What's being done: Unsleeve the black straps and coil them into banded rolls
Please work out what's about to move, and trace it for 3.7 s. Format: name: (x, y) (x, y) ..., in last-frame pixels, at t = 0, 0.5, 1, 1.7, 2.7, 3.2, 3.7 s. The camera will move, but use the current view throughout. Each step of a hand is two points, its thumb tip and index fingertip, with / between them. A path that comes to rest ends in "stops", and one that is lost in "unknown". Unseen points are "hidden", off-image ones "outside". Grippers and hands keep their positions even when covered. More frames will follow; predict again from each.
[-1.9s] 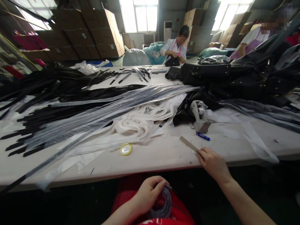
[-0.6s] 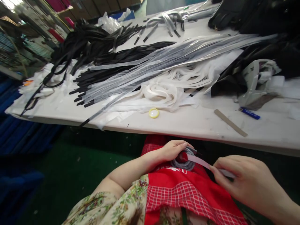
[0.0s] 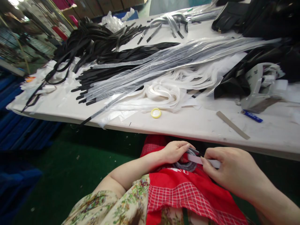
coiled black strap in clear sleeve: (187, 160) (183, 160) (190, 163) (186, 161) (193, 146) (199, 151) (201, 135)
white paper band: (201, 161) (196, 150) (195, 150) (190, 150) (195, 141) (200, 150) (201, 135)
left hand: (191, 145)/(195, 150) (189, 147)/(193, 153) (193, 158)/(195, 160) (189, 152)/(188, 156) (203, 148)/(194, 142) (203, 157)/(197, 148) (204, 142)/(200, 134)
right hand: (203, 160)/(209, 167) (189, 150)/(194, 154) (191, 145)/(188, 151) (194, 146)/(189, 150) (264, 121)/(260, 113) (279, 92)/(272, 97) (230, 134)/(222, 135)

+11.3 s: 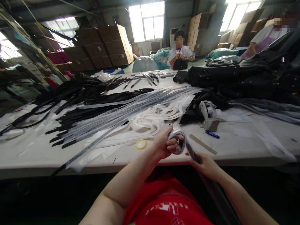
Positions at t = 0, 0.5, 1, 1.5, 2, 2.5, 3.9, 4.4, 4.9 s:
black strap in clear sleeve: (178, 141) (171, 132) (178, 149) (181, 168) (180, 192) (180, 191) (185, 195) (184, 195) (181, 192)
white paper band: hidden hidden hidden hidden hidden (206, 129) (186, 180) (184, 180) (182, 177)
left hand: (170, 125)/(182, 138) (177, 134)/(175, 137) (173, 133)/(183, 149) (181, 157)/(183, 152) (182, 179)/(185, 183) (180, 175)/(184, 183) (187, 189)/(185, 194) (184, 188)/(182, 192) (182, 184)/(180, 187)
right hand: (188, 159)/(186, 155) (181, 155)/(174, 160) unknown

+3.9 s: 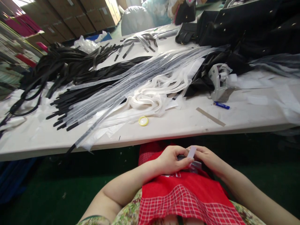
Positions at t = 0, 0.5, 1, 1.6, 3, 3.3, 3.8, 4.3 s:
black strap in clear sleeve: (190, 165) (189, 165) (187, 163) (186, 162) (196, 135) (196, 116) (190, 117) (202, 112)
white paper band: (192, 153) (190, 152) (187, 150) (185, 158) (194, 134) (195, 117) (189, 117) hidden
left hand: (193, 161)/(190, 164) (189, 160)/(188, 162) (188, 156)/(185, 159) (191, 166)/(183, 156) (199, 138)/(192, 132) (197, 123)/(194, 115) (191, 121)/(188, 116) (201, 116)/(202, 115)
right hand: (189, 148)/(186, 153) (190, 146)/(189, 148) (187, 148)/(185, 150) (182, 156)/(185, 159) (233, 95)/(232, 99) (213, 114)/(210, 118) (192, 121)/(190, 128) (195, 118)/(195, 125)

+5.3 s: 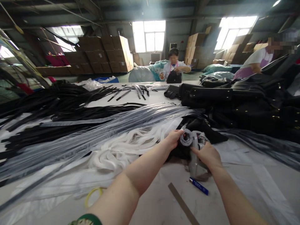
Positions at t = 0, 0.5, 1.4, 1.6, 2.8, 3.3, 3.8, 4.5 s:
black strap in clear sleeve: (165, 144) (166, 127) (142, 105) (121, 100) (131, 164) (74, 90) (83, 143) (119, 185)
black fabric bag: (181, 136) (180, 135) (180, 117) (160, 106) (144, 220) (152, 151) (136, 153) (127, 164)
right hand: (192, 147)/(204, 146) (198, 147)/(210, 147) (196, 147)/(206, 148) (191, 147)/(202, 146) outside unknown

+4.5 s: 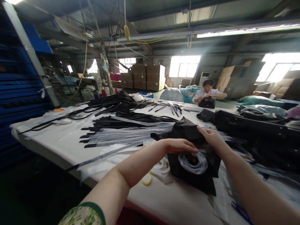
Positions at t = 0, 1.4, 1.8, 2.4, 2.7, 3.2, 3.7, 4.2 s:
black fabric bag: (192, 153) (199, 154) (195, 147) (190, 150) (190, 150) hidden hidden hidden
long black strap in clear sleeve: hidden hidden hidden (140, 129) (146, 164) (106, 158) outside outside
left hand: (197, 150)/(198, 151) (162, 161)/(163, 160) (137, 137)/(137, 137) (139, 133)/(139, 132) (133, 197)/(128, 197) outside outside outside
right hand: (197, 129)/(198, 135) (185, 151)/(180, 143) (192, 146)/(192, 140) unknown

